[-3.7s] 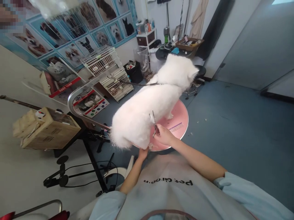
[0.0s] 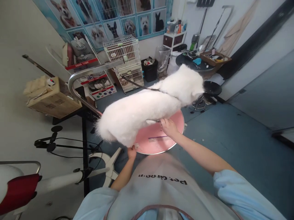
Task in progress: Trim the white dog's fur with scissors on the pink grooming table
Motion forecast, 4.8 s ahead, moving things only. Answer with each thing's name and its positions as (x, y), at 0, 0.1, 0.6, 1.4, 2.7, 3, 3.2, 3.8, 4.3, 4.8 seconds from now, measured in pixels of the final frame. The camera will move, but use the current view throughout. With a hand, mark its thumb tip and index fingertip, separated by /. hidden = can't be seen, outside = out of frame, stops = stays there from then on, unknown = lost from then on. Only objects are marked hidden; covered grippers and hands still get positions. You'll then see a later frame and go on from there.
metal grooming scissors: (156, 121) (156, 122) (156, 120) (160, 116) (169, 113) (169, 114) (170, 113) (165, 114) (160, 114) (158, 118)
right hand: (162, 125)/(161, 122) (161, 126)/(160, 123) (162, 125)/(161, 122) (166, 122)/(164, 118) (171, 121)/(172, 116) (172, 120)/(172, 115) (172, 119)/(171, 115) (169, 121)/(167, 117) (166, 121)/(164, 118) (162, 126)/(161, 121)

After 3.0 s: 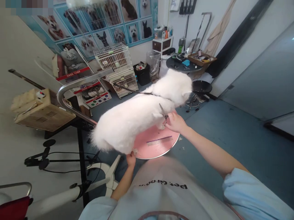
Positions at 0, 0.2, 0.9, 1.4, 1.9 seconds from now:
metal grooming scissors: (164, 116) (165, 114) (160, 117) (155, 117) (154, 121)
right hand: (168, 121)/(167, 117) (168, 121)/(166, 116) (164, 123)/(163, 119) (162, 123)/(160, 120) (158, 129)/(157, 124)

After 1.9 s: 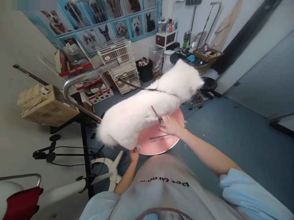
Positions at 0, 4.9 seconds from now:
metal grooming scissors: (158, 118) (143, 128)
right hand: (162, 126)/(161, 120) (142, 132)/(142, 129)

